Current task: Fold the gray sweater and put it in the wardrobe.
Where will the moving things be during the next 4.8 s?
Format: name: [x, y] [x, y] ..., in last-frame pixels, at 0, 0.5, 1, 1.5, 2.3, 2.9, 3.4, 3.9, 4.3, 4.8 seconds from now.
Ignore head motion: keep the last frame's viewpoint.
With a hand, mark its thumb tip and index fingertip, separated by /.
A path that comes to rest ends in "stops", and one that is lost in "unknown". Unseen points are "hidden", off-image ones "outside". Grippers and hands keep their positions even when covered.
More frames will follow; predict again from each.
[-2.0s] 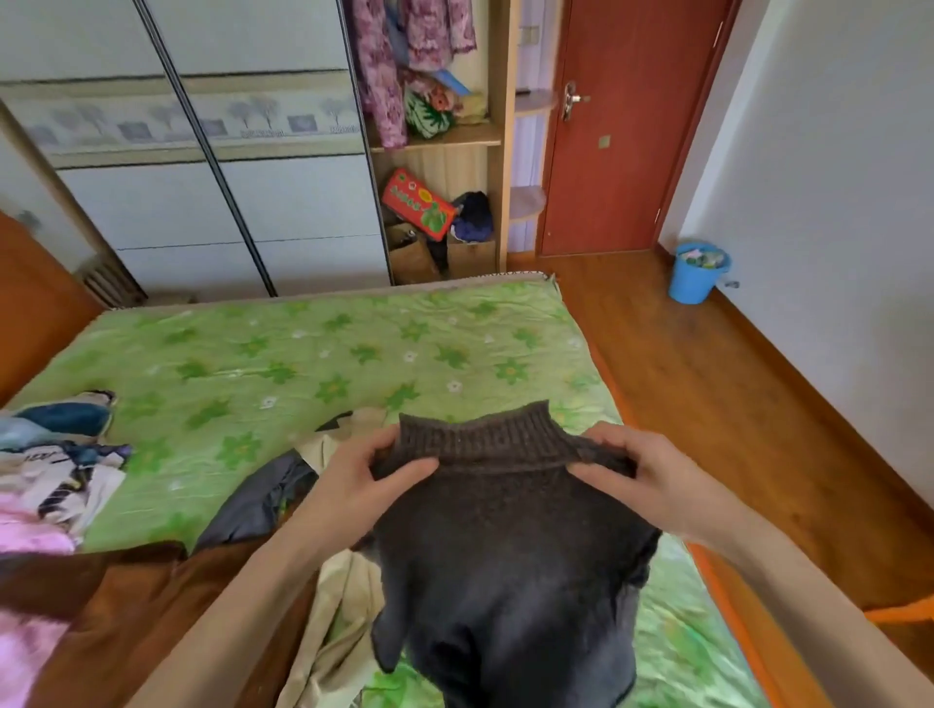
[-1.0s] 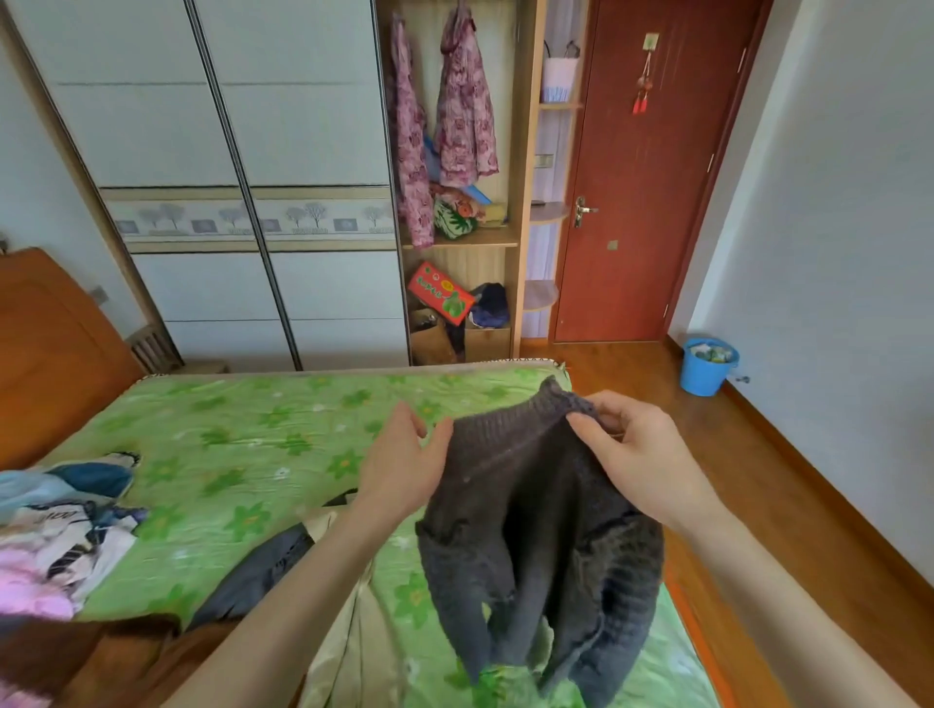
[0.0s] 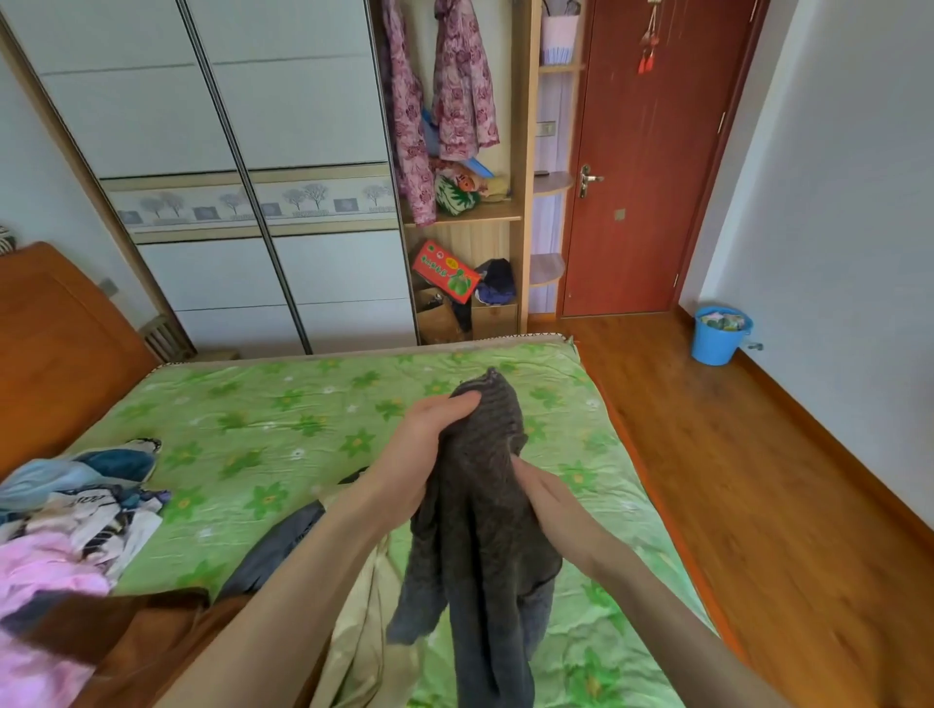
gray knit sweater: [482, 533] [473, 532] [452, 489] [472, 457] [522, 530] [497, 631] [505, 634] [503, 639] [503, 639] [487, 647]
left hand: [478, 399]/[500, 422] [385, 364]/[403, 391] [383, 336]/[348, 366] [359, 371]/[351, 374] [373, 417]/[366, 439] [429, 494]/[399, 506] [442, 513]/[438, 508] [463, 548]/[455, 519] [464, 544]/[453, 523] [542, 575]/[532, 550]
right hand: [500, 455]/[474, 462] [525, 439]/[545, 458] [531, 397]/[550, 407] [546, 334]/[564, 343] [633, 414]/[631, 433] [550, 490]/[559, 505] [527, 502]/[521, 497] [494, 538]/[499, 513] [493, 537]/[496, 512] [573, 562]/[585, 576]

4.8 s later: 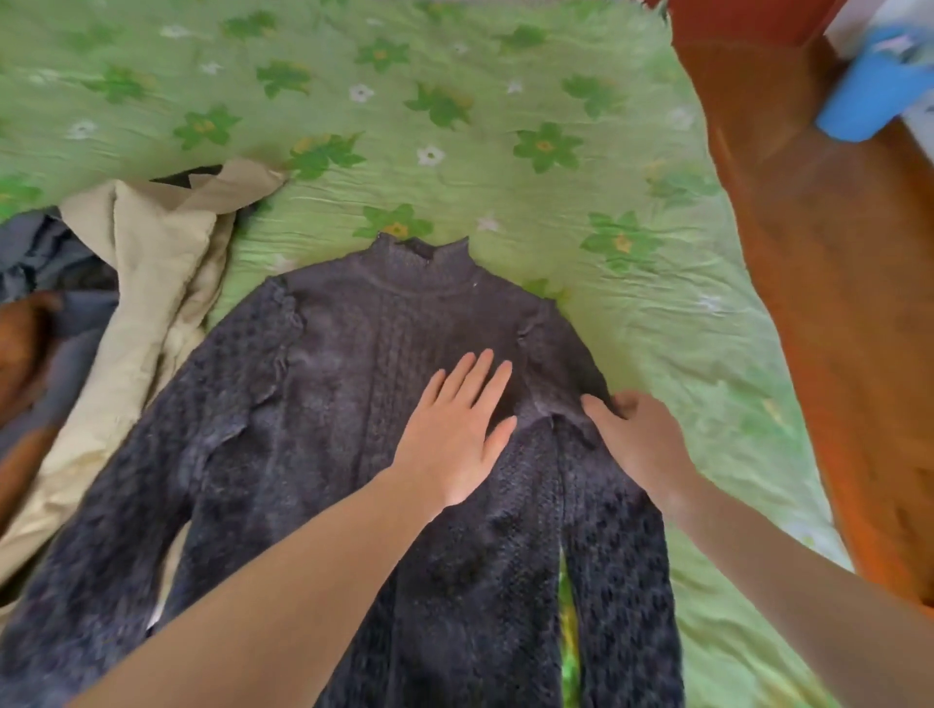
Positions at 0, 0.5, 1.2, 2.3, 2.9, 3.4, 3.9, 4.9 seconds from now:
gray knit sweater: [409, 482] [380, 468] [377, 440] [378, 436] [398, 498] [408, 484] [416, 486] [370, 481]
left hand: [511, 413]/[502, 359] [582, 411]/[563, 362] [609, 426]/[600, 363] [803, 468]/[788, 449] [453, 362]/[481, 349] [234, 326]/[245, 314] [195, 371]/[202, 355] outside
right hand: [585, 393]/[602, 422] [693, 349]/[693, 357] [812, 507]/[804, 523] [859, 459]/[870, 497] [583, 356]/[556, 374] [525, 392]/[537, 350] [496, 384]/[530, 354] [294, 406]/[315, 350]

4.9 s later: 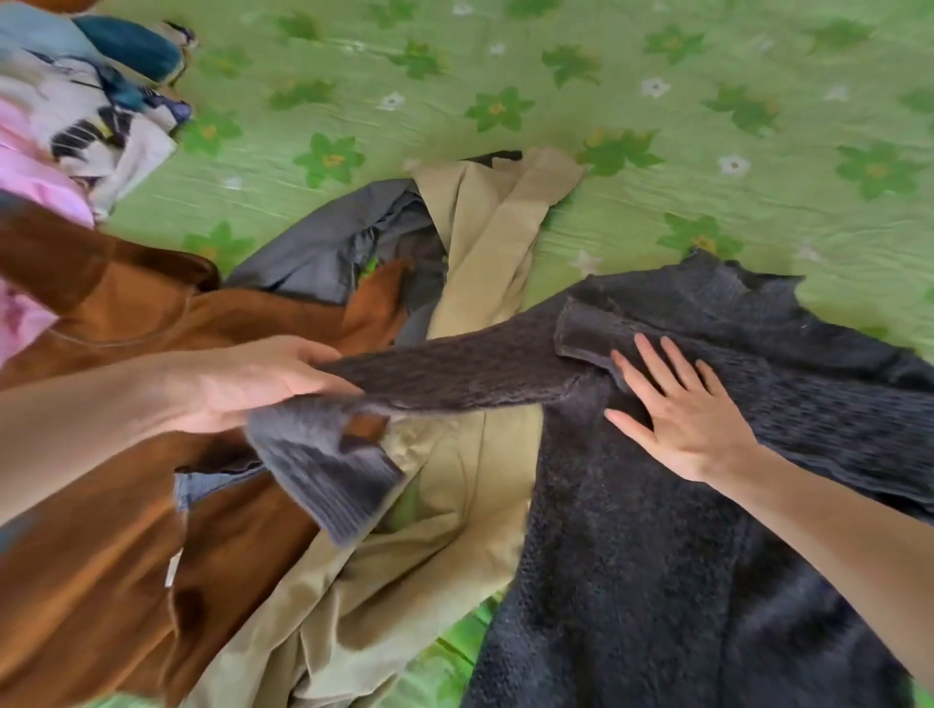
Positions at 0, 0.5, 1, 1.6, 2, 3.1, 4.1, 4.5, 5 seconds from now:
gray knit sweater: [700, 511] [703, 506] [705, 496] [748, 497] [722, 486] [707, 486] [656, 518] [641, 526] [628, 549]
left hand: [377, 406]/[365, 406] [280, 369]/[274, 355] [352, 375]/[344, 372] [581, 333]/[595, 314] [557, 336]/[544, 325] [598, 352]/[599, 304] [575, 322]/[621, 290] [648, 406]/[679, 360] [693, 489]/[697, 426]
right hand: [612, 412]/[621, 357] [586, 394]/[581, 341] [523, 416]/[511, 328] [724, 321]/[712, 312] [899, 378]/[902, 366] [905, 435]/outside [873, 409]/[851, 382] [854, 422]/[857, 391] [787, 499]/[784, 436]

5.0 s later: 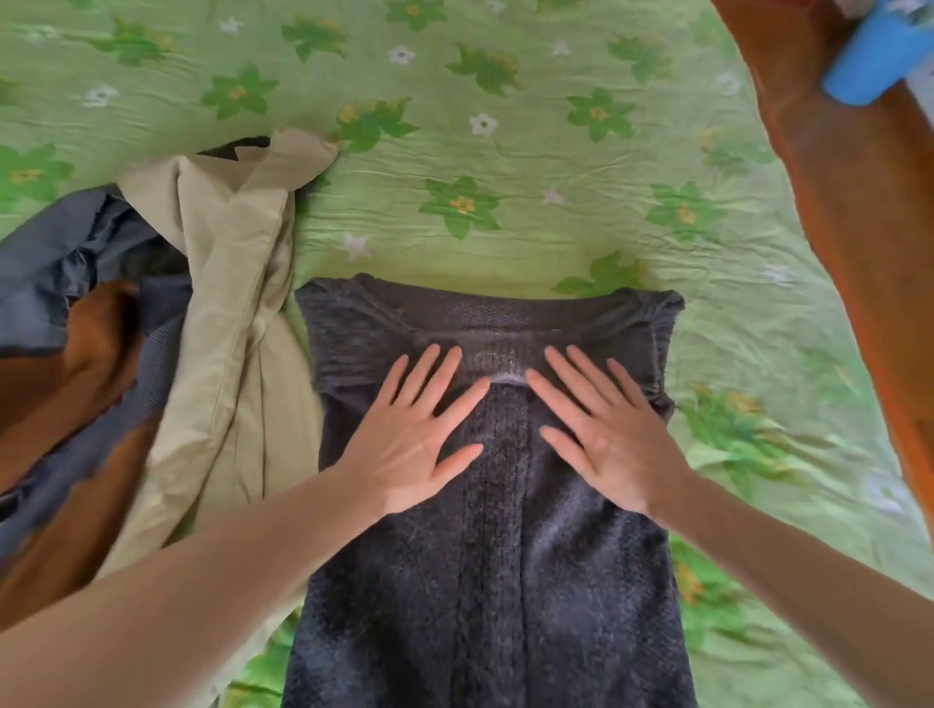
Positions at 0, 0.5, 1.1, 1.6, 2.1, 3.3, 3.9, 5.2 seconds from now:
gray knit sweater: [493, 496] [493, 496] [493, 496] [498, 516] [498, 544] [497, 469] [492, 475] [544, 680]
left hand: [475, 441]/[474, 380] [446, 687]/[444, 600] outside outside outside [288, 426]/[309, 432] [420, 563]/[416, 488] outside
right hand: [549, 425]/[539, 369] [521, 671]/[531, 589] outside outside outside [694, 446]/[672, 447] [601, 518]/[622, 457] outside

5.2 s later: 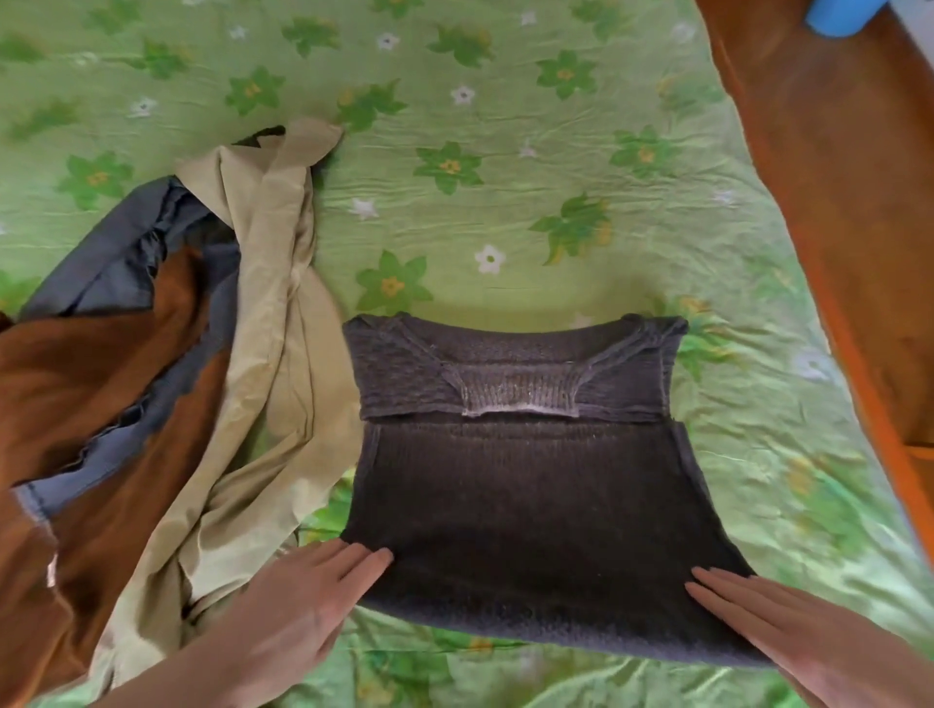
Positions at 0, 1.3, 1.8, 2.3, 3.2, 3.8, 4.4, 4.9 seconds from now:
gray knit sweater: [525, 489] [521, 380] [520, 375] [520, 375] [520, 380] [457, 370] [409, 384] [416, 376]
left hand: [340, 617]/[384, 565] [356, 305]/[343, 297] [452, 372]/[431, 324] [473, 354]/[445, 315] [599, 420]/[590, 367] [513, 345]/[489, 323] [369, 356]/[332, 328] [411, 376]/[396, 330]
right hand: [739, 612]/[685, 576] [659, 311]/[681, 300] [552, 363]/[563, 322] [609, 346]/[624, 307] [639, 368]/[627, 367] [518, 350]/[485, 330] [426, 374]/[442, 326] [430, 369]/[448, 325]

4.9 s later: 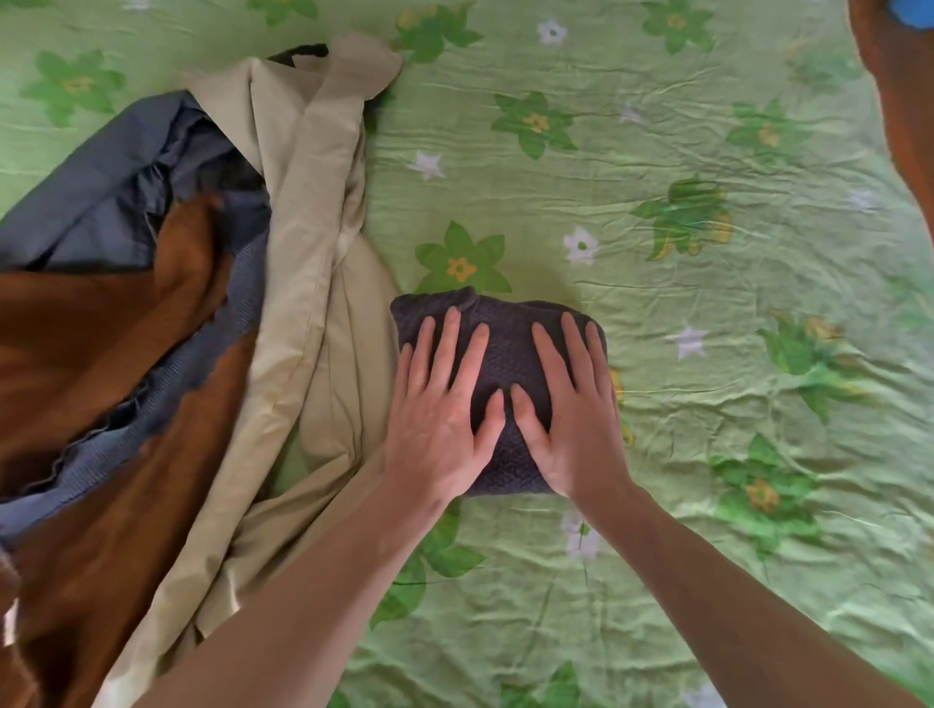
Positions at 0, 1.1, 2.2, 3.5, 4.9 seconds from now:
gray knit sweater: [499, 391] [625, 487] hidden hidden hidden
left hand: [493, 391]/[476, 329] [594, 429]/[504, 384] unknown
right hand: [520, 386]/[543, 330] [745, 471]/[697, 421] unknown

